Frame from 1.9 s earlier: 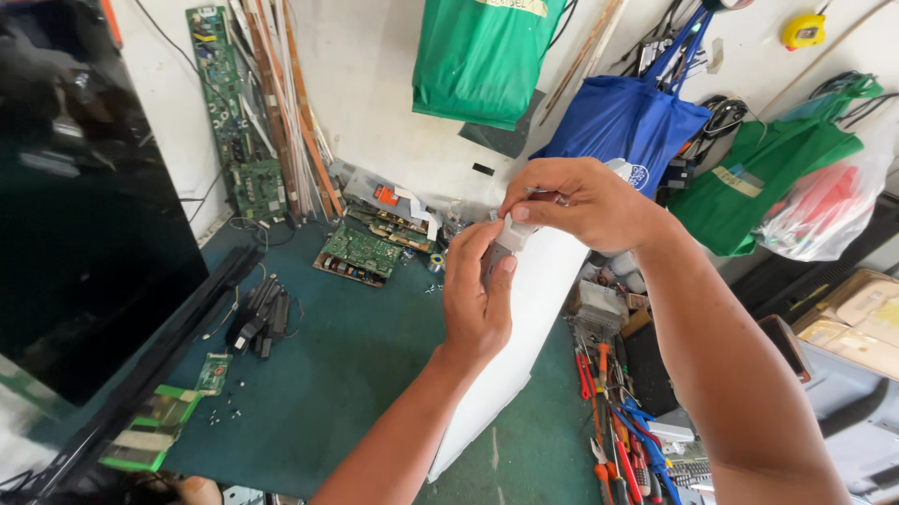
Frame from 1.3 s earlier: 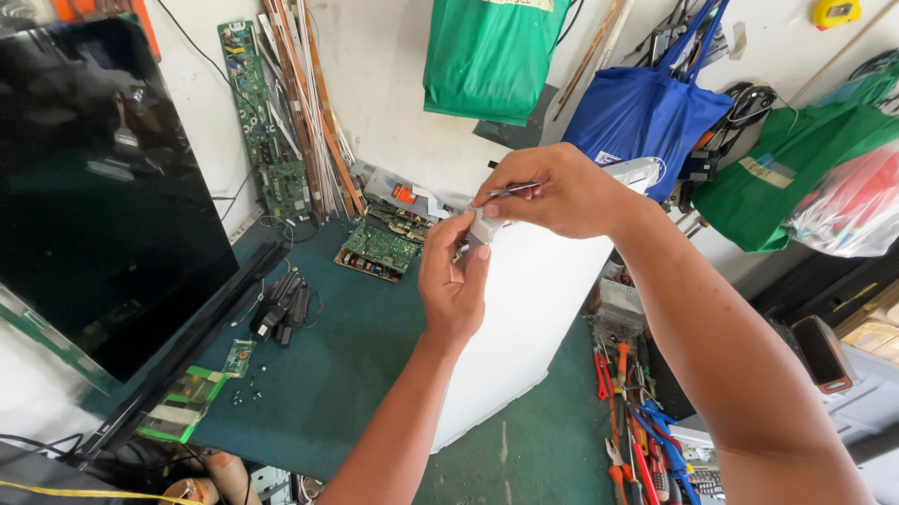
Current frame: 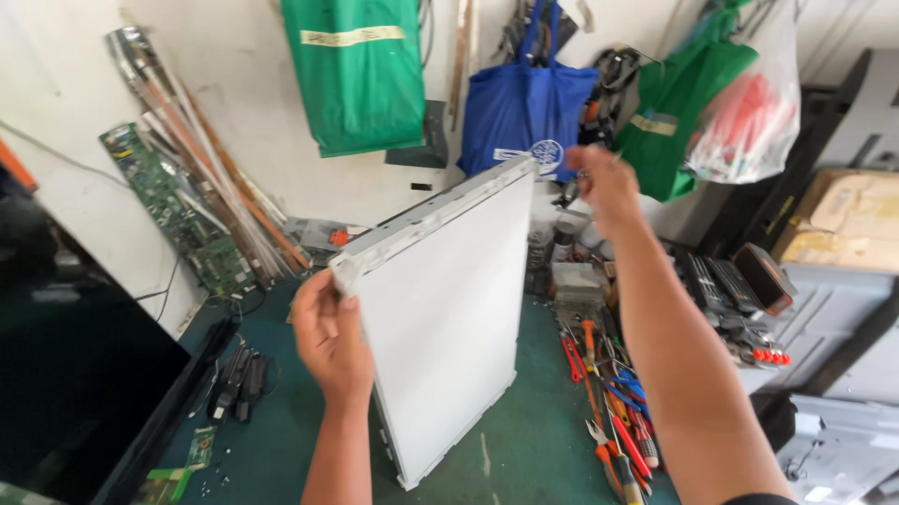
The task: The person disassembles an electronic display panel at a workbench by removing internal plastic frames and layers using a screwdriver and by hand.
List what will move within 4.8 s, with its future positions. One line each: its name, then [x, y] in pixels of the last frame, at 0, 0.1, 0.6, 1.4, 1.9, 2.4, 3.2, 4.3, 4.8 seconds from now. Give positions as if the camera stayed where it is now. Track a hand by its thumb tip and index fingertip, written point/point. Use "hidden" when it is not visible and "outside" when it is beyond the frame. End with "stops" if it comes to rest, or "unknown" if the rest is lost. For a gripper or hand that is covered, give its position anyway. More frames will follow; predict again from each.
display backlight panel with metal chassis: [447, 316] [447, 313] [458, 296] [373, 380] [395, 422] [408, 423] [413, 418] [420, 468] [459, 458]
white plastic frame strip: [442, 213] [442, 220] [437, 224] [232, 338] [213, 443] [218, 479] [244, 486] outside hidden
white diffuser sheet: [449, 320] [449, 317] [460, 299] [374, 374] [395, 415] [404, 414] [411, 411] [420, 468] [459, 458]
left hand: [348, 310]/[327, 285] [347, 314]/[320, 293] [348, 315]/[310, 275] [248, 429]/[194, 419] outside outside outside outside [392, 384]/[373, 403]
right hand: [587, 152]/[567, 153] [569, 186]/[547, 187] [558, 245]/[534, 249] [568, 482]/[560, 497] [585, 408]/[589, 431] [573, 362]/[583, 377] [577, 355]/[577, 375] outside outside

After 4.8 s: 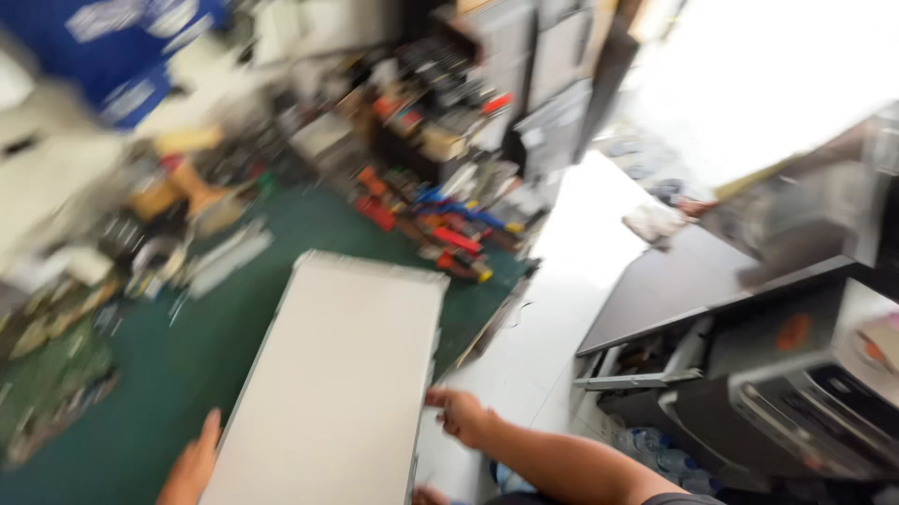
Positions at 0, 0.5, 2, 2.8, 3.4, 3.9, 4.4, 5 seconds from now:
display backlight panel with metal chassis: [344, 386] [324, 402] [345, 395] stops
thin metal screwdriver: hidden hidden hidden hidden hidden hidden [514, 424] [509, 403]
white diffuser sheet: [344, 386] [324, 402] [345, 395] stops
dark plastic stool: hidden hidden hidden outside outside [496, 496] [479, 493] [479, 493]
right hand: [436, 399]/[427, 398] [422, 388]/[415, 394] [512, 392]/[526, 403] [561, 395]/[561, 399] [559, 390]/[570, 394] [507, 458]/[527, 459] [502, 410]/[495, 398] [495, 418]/[489, 410]

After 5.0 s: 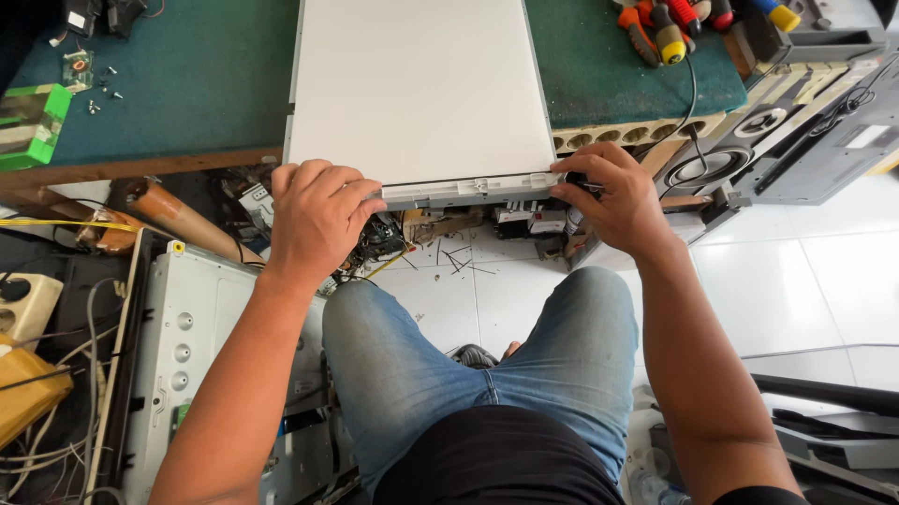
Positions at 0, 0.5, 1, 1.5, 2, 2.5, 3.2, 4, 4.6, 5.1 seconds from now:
display backlight panel with metal chassis: [419, 77] [417, 84] [427, 62] [455, 94] [458, 96] [459, 100] [460, 99] [451, 85] [451, 82] [425, 74]
white plastic frame strip: [428, 188] [426, 187] [435, 193] [461, 193] [460, 189] [457, 191] [458, 191] [457, 187] [460, 191] [442, 200]
thin metal screwdriver: [590, 185] [592, 192] [593, 198] [506, 224] [415, 252] [420, 248] [413, 228] [410, 229] [413, 243] [602, 223]
white diffuser sheet: [419, 74] [417, 81] [426, 59] [454, 90] [457, 94] [458, 98] [459, 97] [450, 83] [451, 80] [426, 72]
left hand: [387, 205]/[375, 193] [339, 187]/[336, 185] [305, 227]/[286, 201] [324, 227]/[319, 211] [332, 233]/[323, 218] [342, 236]/[322, 216] [346, 238]/[321, 216] [333, 233]/[322, 224] [333, 233]/[321, 226] [322, 238]/[309, 230]
right hand: [554, 190]/[557, 171] [565, 183]/[566, 166] [581, 181]/[579, 170] [539, 230]/[525, 214] [405, 247]/[404, 242] [412, 235]/[410, 235] [417, 232]/[410, 230] [413, 229]/[405, 227] [408, 230]/[403, 227] [597, 202]/[590, 217]

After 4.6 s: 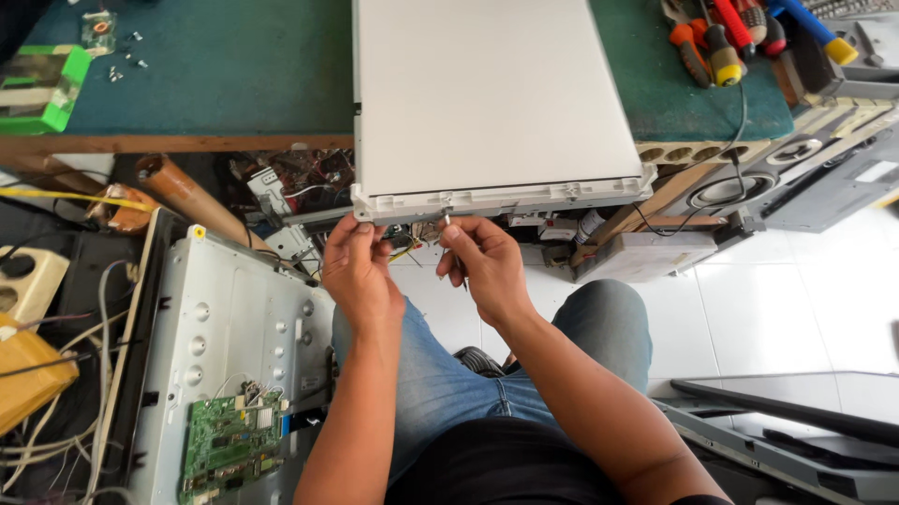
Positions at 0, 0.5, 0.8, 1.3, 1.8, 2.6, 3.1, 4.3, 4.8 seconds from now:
display backlight panel with metal chassis: [489, 84] [489, 71] [492, 69] [488, 70] [487, 67] [496, 71] [493, 74] [484, 58] [475, 75]
white plastic frame strip: [503, 198] [485, 206] [483, 206] [480, 204] [481, 206] [493, 204] [499, 199] [497, 210] [511, 212]
thin metal screwdriver: [455, 250] [654, 242] [650, 231] [654, 214] [641, 215] [677, 210] [669, 216] [672, 199] [671, 197]
white diffuser sheet: [489, 81] [490, 68] [494, 66] [490, 68] [488, 64] [497, 69] [494, 71] [485, 55] [475, 72]
left hand: [370, 234]/[357, 225] [361, 238]/[348, 229] [362, 238]/[350, 228] [362, 242]/[352, 230] [360, 242]/[349, 231] [360, 239]/[348, 236] [358, 241]/[348, 240] [346, 222]/[333, 204] [348, 219]/[349, 204]
right hand: [452, 236]/[445, 233] [651, 221]/[642, 235] [648, 219]/[634, 227] [652, 218]/[644, 229] [645, 222]/[628, 221] [664, 205]/[651, 212] [668, 190]/[660, 201] [649, 209]/[648, 186] [665, 208]/[644, 181]

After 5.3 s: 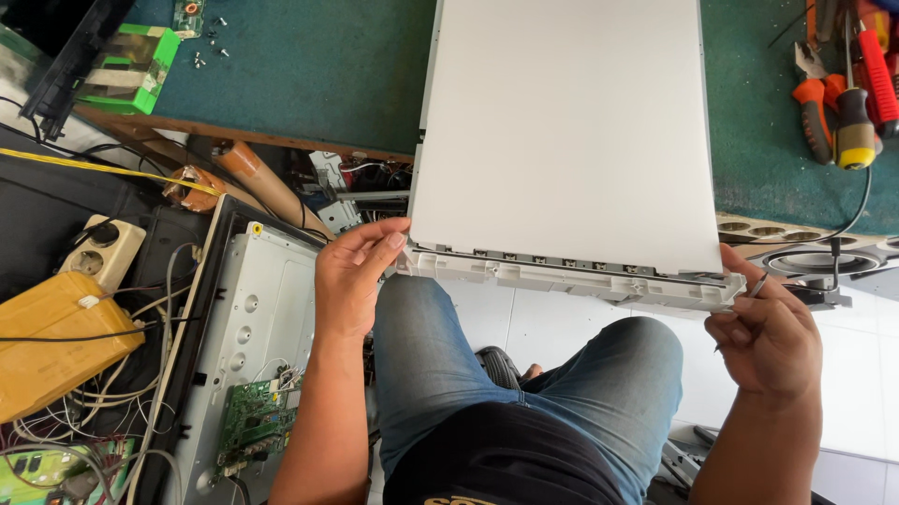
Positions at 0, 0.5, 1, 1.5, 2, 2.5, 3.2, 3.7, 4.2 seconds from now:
display backlight panel with metal chassis: [565, 123] [547, 137] [530, 155] [531, 188] [513, 179] [511, 183] [540, 160] [579, 112] [579, 112]
white plastic frame strip: [569, 279] [558, 314] [563, 379] [584, 414] [587, 416] [573, 407] [568, 411] [563, 403] [529, 393]
thin metal screwdriver: [754, 290] [775, 317] [769, 358] [762, 408] [766, 426] [787, 433] [765, 429] [735, 402] [703, 394]
white diffuser sheet: [565, 121] [547, 134] [531, 153] [532, 186] [514, 177] [512, 181] [541, 158] [579, 112] [579, 112]
left hand: [400, 248]/[403, 232] [398, 241]/[395, 222] [393, 243]/[387, 223] [405, 252]/[388, 229] [402, 252]/[392, 237] [402, 264]/[398, 248] [406, 270]/[407, 258] [400, 274]/[415, 248] [347, 298]/[367, 282]
right hand: [743, 311]/[726, 260] [743, 335]/[746, 284] [729, 381]/[726, 349] [734, 420]/[727, 398] [732, 436]/[729, 415] [744, 435]/[747, 414] [728, 439]/[733, 416] [706, 412]/[710, 389] [680, 401]/[684, 375]

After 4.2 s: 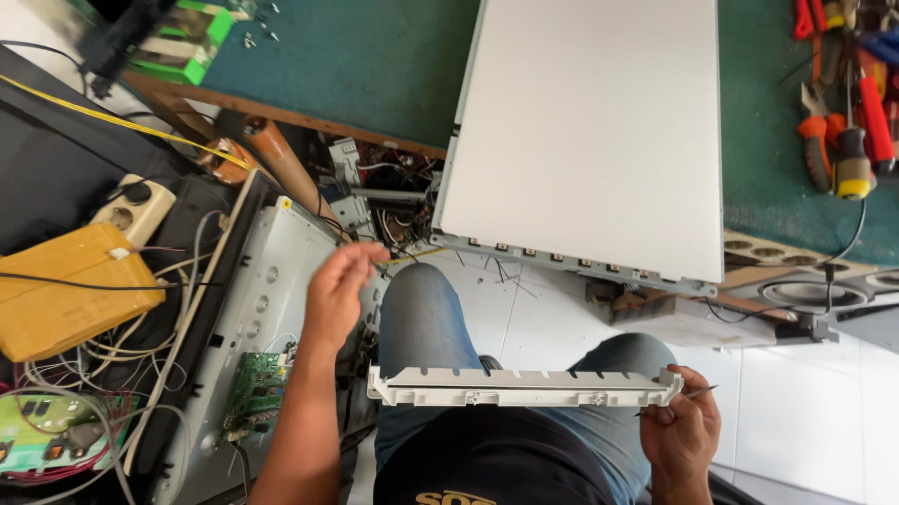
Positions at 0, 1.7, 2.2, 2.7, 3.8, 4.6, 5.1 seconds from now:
white plastic frame strip: [523, 389] outside outside hidden hidden hidden hidden
thin metal screwdriver: [691, 396] hidden hidden [808, 247] [795, 159] stops
white diffuser sheet: [590, 126] [590, 126] [590, 126] [590, 126] [551, 106] [570, 95] [572, 79]
left hand: [364, 271]/[383, 259] outside outside [350, 15]/[359, 32] [515, 232]/[529, 207] [543, 225]/[545, 229] [560, 209]/[558, 220]

